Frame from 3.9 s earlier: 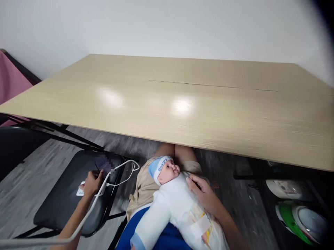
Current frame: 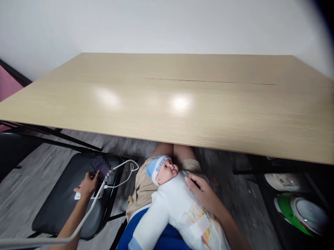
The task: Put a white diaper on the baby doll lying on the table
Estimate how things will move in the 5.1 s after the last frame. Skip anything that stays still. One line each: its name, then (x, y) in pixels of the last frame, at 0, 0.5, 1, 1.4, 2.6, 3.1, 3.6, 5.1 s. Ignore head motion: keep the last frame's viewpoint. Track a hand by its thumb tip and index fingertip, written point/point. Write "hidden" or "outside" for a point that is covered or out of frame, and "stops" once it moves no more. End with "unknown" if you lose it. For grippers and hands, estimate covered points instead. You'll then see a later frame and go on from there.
baby doll in white outfit: (182, 211) (182, 211) (182, 211) (182, 211) (185, 211) (180, 212) (176, 210) (213, 182)
white diaper: (201, 226) (201, 226) (201, 226) (214, 235) hidden hidden (188, 166) (188, 166)
left hand: (98, 171)/(97, 176) (104, 186)/(104, 190) (204, 232)/(203, 213) (215, 240)/(212, 229) outside/(251, 224) outside/(257, 249) outside/(245, 249) (169, 167)/(170, 138)
right hand: (185, 177)/(191, 189) (194, 179)/(197, 189) (210, 200)/(206, 200) (207, 200)/(199, 184) unknown

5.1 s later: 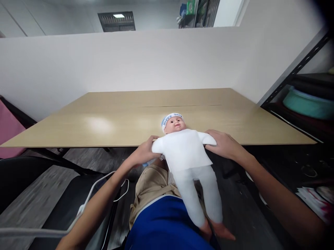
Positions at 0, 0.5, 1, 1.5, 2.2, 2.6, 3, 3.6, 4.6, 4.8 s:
baby doll in white outfit: (189, 163) (180, 139) (174, 119) (172, 107) (171, 103) stops
white diaper: (177, 163) (177, 163) (177, 163) (177, 163) (177, 163) (177, 163) (177, 163) (177, 163) (185, 176) (188, 167)
left hand: (161, 155)/(161, 140) (159, 133)/(151, 130) (157, 116)/(151, 114) (156, 106)/(151, 102) (152, 107)/(149, 100) (162, 108)/(160, 110) (169, 177)/(168, 181) (155, 188)/(157, 193) (183, 181)/(178, 174) (187, 182)/(179, 169)
right hand: (206, 144)/(204, 140) (200, 132)/(201, 129) (189, 116)/(191, 115) (187, 105)/(188, 103) (188, 105)/(192, 102) (186, 112)/(190, 107) (191, 160)/(190, 157) (190, 174)/(191, 173) (192, 182)/(192, 173) (195, 184)/(194, 166)

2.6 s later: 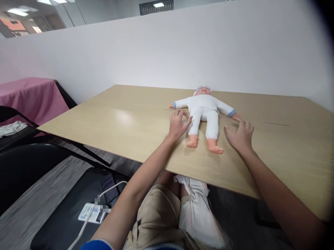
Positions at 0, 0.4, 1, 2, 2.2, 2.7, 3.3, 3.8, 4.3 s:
white diaper: (197, 208) (197, 208) (197, 208) outside outside (207, 200) (205, 189) (202, 179) (201, 176)
left hand: (192, 117)/(188, 118) (186, 228)/(183, 235) (163, 227)/(163, 232) outside/(203, 240) outside (204, 204)/(196, 191) (195, 202)/(191, 187) (186, 133)/(202, 124) (200, 139)/(215, 139)
right hand: (226, 126)/(233, 119) (228, 217)/(229, 215) (217, 228)/(218, 222) outside/(226, 237) outside (214, 210)/(218, 210) (195, 170)/(193, 153) stops

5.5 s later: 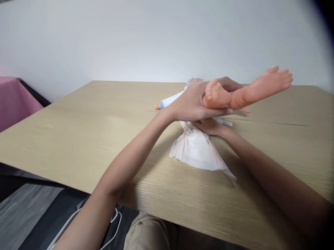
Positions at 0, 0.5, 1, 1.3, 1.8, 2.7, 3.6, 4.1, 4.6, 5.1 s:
baby doll in white outfit: (201, 101) (202, 112) (202, 115) (200, 112) (203, 127) stops
white diaper: hidden (197, 143) (197, 143) (197, 143) (197, 143) (199, 108) (200, 128) (204, 128) stops
left hand: (230, 110)/(238, 95) (223, 138)/(241, 129) (184, 148)/(195, 140) (175, 152)/(191, 142) (175, 145)/(189, 140) unknown

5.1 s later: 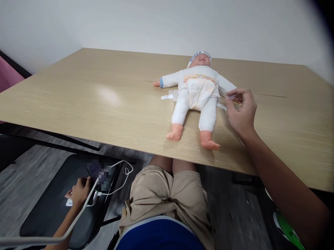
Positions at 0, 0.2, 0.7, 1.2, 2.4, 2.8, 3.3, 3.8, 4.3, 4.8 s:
left hand: (90, 176)/(89, 179) (90, 176)/(89, 180) (93, 175)/(90, 181) (97, 171)/(92, 179) (94, 172)/(90, 179) (95, 180)/(91, 182) unknown

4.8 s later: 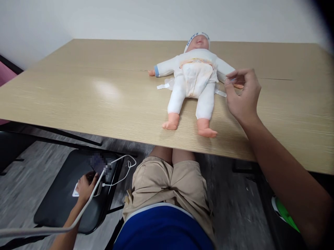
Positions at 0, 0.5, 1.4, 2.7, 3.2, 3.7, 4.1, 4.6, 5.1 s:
white diaper: (197, 78) (197, 78) (194, 81) (191, 77) (189, 78) (189, 81) (189, 80) (193, 71) (192, 77)
left hand: (97, 174)/(93, 176) (108, 180)/(106, 177) (207, 67)/(207, 63) (205, 78)/(207, 53) (166, 69)/(160, 75) (176, 57)/(165, 66) (183, 49)/(177, 60) (189, 83)/(183, 91) (190, 95)/(179, 97)
right hand: (227, 82)/(228, 77) (235, 82)/(236, 77) (215, 94)/(224, 95) (199, 56)/(201, 64) (200, 56)/(196, 57) (182, 65)/(189, 65) (187, 60)/(192, 64) (191, 87)/(194, 86) (192, 95)/(195, 99)

